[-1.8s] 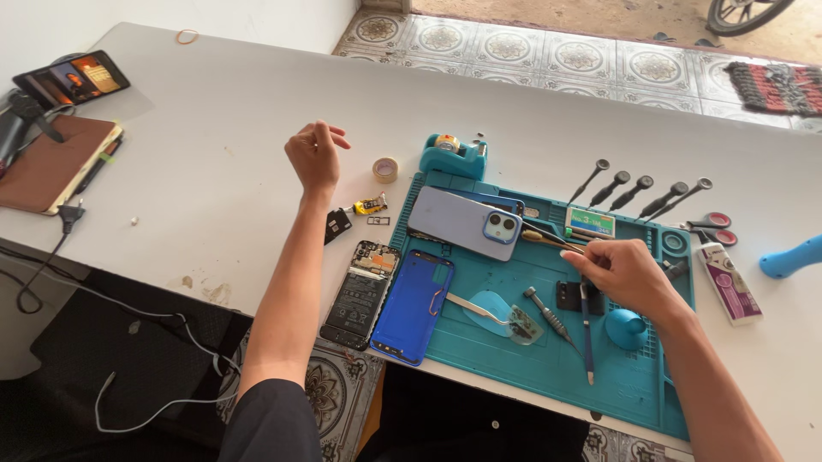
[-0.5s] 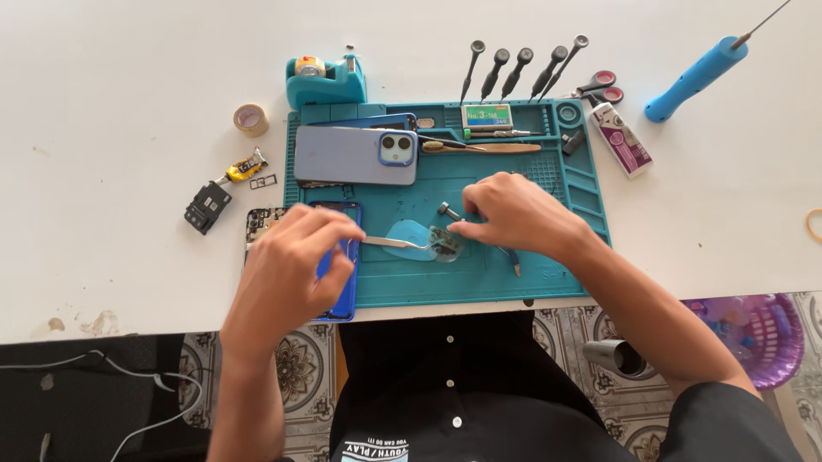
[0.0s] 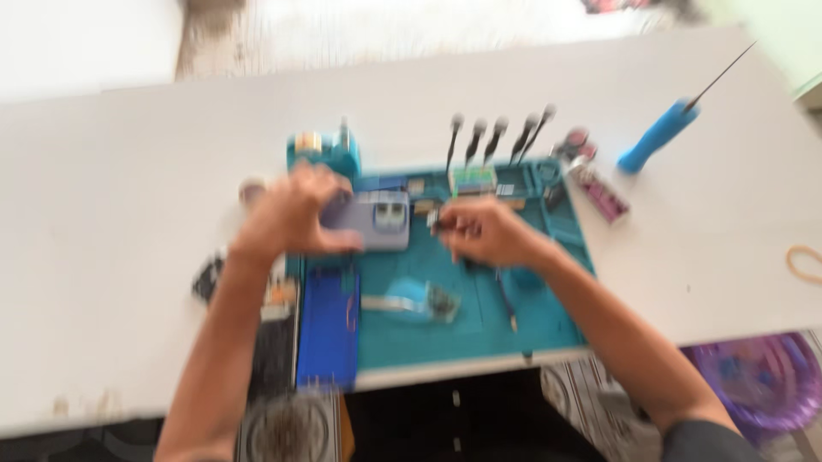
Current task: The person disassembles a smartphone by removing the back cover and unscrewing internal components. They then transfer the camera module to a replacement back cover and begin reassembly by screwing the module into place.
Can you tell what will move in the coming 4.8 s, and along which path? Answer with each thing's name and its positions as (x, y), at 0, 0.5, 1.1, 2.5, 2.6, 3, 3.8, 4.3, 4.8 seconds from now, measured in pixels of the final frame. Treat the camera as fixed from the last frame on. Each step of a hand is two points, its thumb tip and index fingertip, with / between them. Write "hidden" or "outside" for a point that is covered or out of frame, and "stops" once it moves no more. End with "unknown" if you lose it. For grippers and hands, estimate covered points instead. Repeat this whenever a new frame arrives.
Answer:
light blue smartphone in a case: (365, 221) (359, 223) (357, 225) (354, 224) (353, 223) (348, 220) (222, 173) (149, 266) (146, 278)
dark screwdriver with silver cap: (446, 227) (441, 229) (441, 230) (452, 205) (457, 202) (469, 194) (470, 198) stops
left hand: (367, 242)/(354, 186) (364, 262)/(354, 189) (368, 260)/(359, 198) (369, 255)/(353, 192) (368, 254)/(352, 191) (364, 252)/(344, 189) (260, 198)/(200, 155) (196, 256)/(125, 272) (194, 254)/(123, 285)
right hand: (430, 237)/(426, 231) (422, 234)/(418, 229) (426, 238)/(426, 230) (433, 210)/(438, 194) (438, 200)/(444, 184) (454, 183)/(461, 166) (458, 187)/(464, 175) (457, 198)/(465, 186) (458, 197)/(466, 186)

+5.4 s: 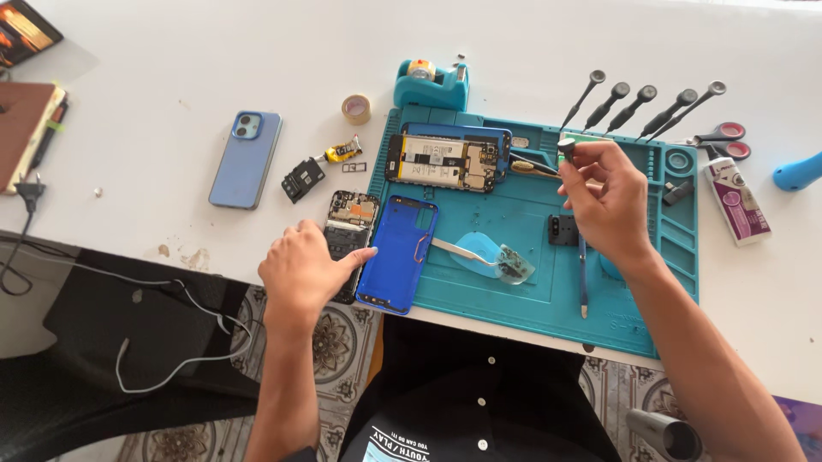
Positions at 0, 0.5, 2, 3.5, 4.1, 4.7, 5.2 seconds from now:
opened phone with black battery: (345, 241) (338, 242) (506, 228) (501, 215) (490, 153) (527, 125) (515, 155)
dark screwdriver with silver cap: (570, 164) (574, 166) (590, 207) (573, 228) (544, 229) (584, 207) (555, 229)
left hand: (376, 254)/(313, 245) (355, 237)/(358, 225) (456, 193)/(520, 188) (450, 167)/(532, 158) (451, 104)/(497, 96) (512, 141)/(516, 94) (521, 160)/(517, 97)
right hand: (562, 164)/(565, 151) (567, 168)/(571, 155) (554, 209)/(561, 170) (540, 264)/(573, 156) (506, 212)/(523, 171) (556, 167)/(565, 148) (528, 196)/(541, 164)

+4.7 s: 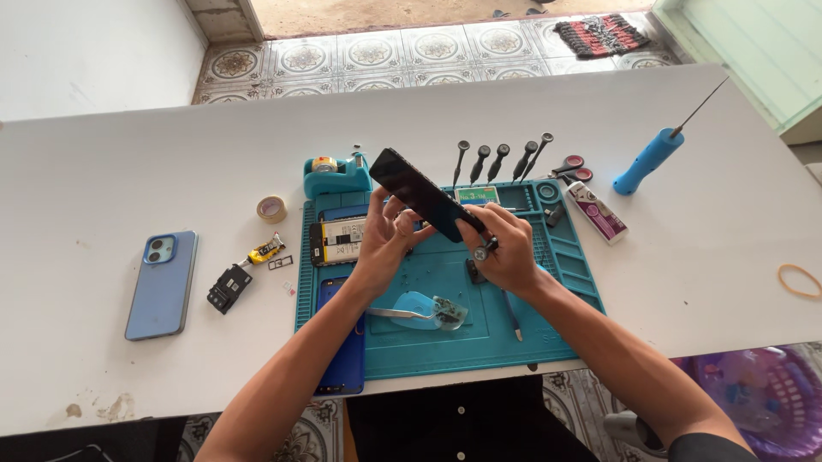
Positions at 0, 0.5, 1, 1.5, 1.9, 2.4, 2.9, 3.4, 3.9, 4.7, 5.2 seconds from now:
opened phone with black battery: (421, 195) (420, 220) (432, 229) (436, 236) (412, 224) (420, 228) (432, 236) stops
dark screwdriver with silver cap: (487, 248) (471, 272) (491, 253) (491, 248) (478, 260) (480, 245) (493, 242) (495, 241) (494, 241) stops
left hand: (412, 210)/(406, 173) (425, 223)/(408, 175) (443, 247)/(427, 183) (442, 261)/(433, 190) (413, 235)/(416, 180) (430, 240)/(417, 187) (444, 257)/(429, 204) stops
right hand: (456, 222)/(457, 206) (442, 250)/(442, 223) (450, 243)/(440, 226) (450, 236)/(441, 231) (445, 249)/(436, 237) (447, 236)/(437, 234) (448, 240)/(442, 237) (449, 240)/(447, 245) (451, 241)/(449, 248) (451, 239)/(450, 247) (460, 228)/(452, 224)

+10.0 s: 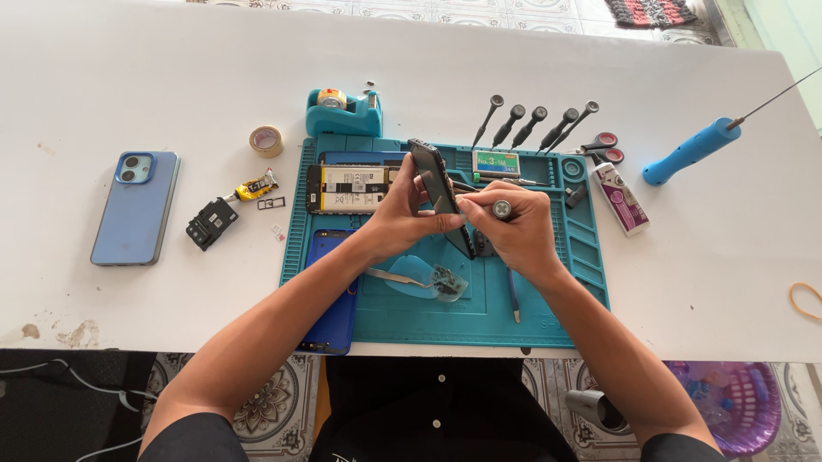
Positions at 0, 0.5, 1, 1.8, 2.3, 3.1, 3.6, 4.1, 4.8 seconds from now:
opened phone with black battery: (441, 198) (438, 196) (328, 143) (298, 137) (339, 158) (378, 195) (378, 198) (392, 205) (410, 199)
dark blue phone back cover: (330, 299) (330, 299) (330, 299) (350, 283) (457, 184) (413, 185) (427, 194) (414, 213) (353, 217)
dark screwdriver with silver cap: (500, 209) (498, 208) (436, 273) (386, 268) (495, 181) (457, 220) (471, 191) (453, 219) (406, 272)
left hand: (460, 221)/(442, 165) (461, 220)/(443, 166) (308, 97)/(343, 66) (198, 83)/(307, 35) (259, 117)/(347, 92) (318, 146)/(397, 125) (344, 141)/(420, 154) (357, 150)/(412, 126) (363, 156)/(409, 135)
right hand: (463, 205)/(459, 196) (463, 204)/(459, 198) (415, 271)/(413, 261) (375, 283)/(387, 270) (480, 184)/(485, 177) (421, 221)/(434, 174) (440, 192)/(440, 194) (416, 225)/(421, 209) (384, 300)/(379, 244)

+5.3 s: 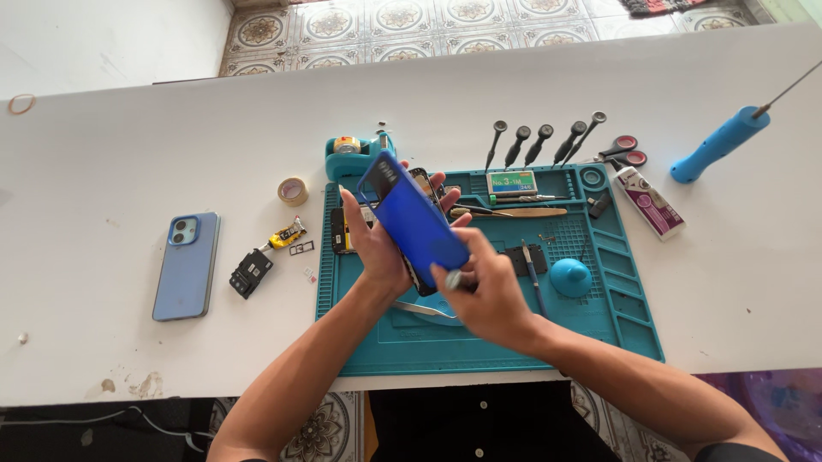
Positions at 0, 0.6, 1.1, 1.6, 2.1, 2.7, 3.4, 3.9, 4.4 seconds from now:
opened phone with black battery: (420, 218) (384, 205) (278, 173) (322, 183) (288, 174) (100, 193) (402, 227) (260, 257) (177, 342)
dark blue phone back cover: (414, 218) (403, 206) (520, 112) (497, 126) (537, 115) (519, 112) (444, 150) (412, 189) (313, 293)
dark screwdriver with silver cap: (464, 280) (470, 244) (558, 188) (556, 195) (579, 189) (566, 191) (514, 217) (475, 254) hidden
left hand: (337, 197)/(408, 165) (319, 188)/(395, 151) (158, 183)/(208, 101) (216, 174)/(280, 108) (167, 176)/(228, 101) outside (335, 174)/(390, 143) (170, 229)/(244, 195) (78, 335)/(155, 283)
right hand: (434, 272)/(441, 242) (448, 245)/(439, 259) (540, 172)/(530, 186) (533, 180)/(524, 191) (557, 173)/(549, 178) (540, 172)/(538, 190) (483, 213)/(480, 213) (443, 242)/(455, 249) (331, 335)/(339, 336)

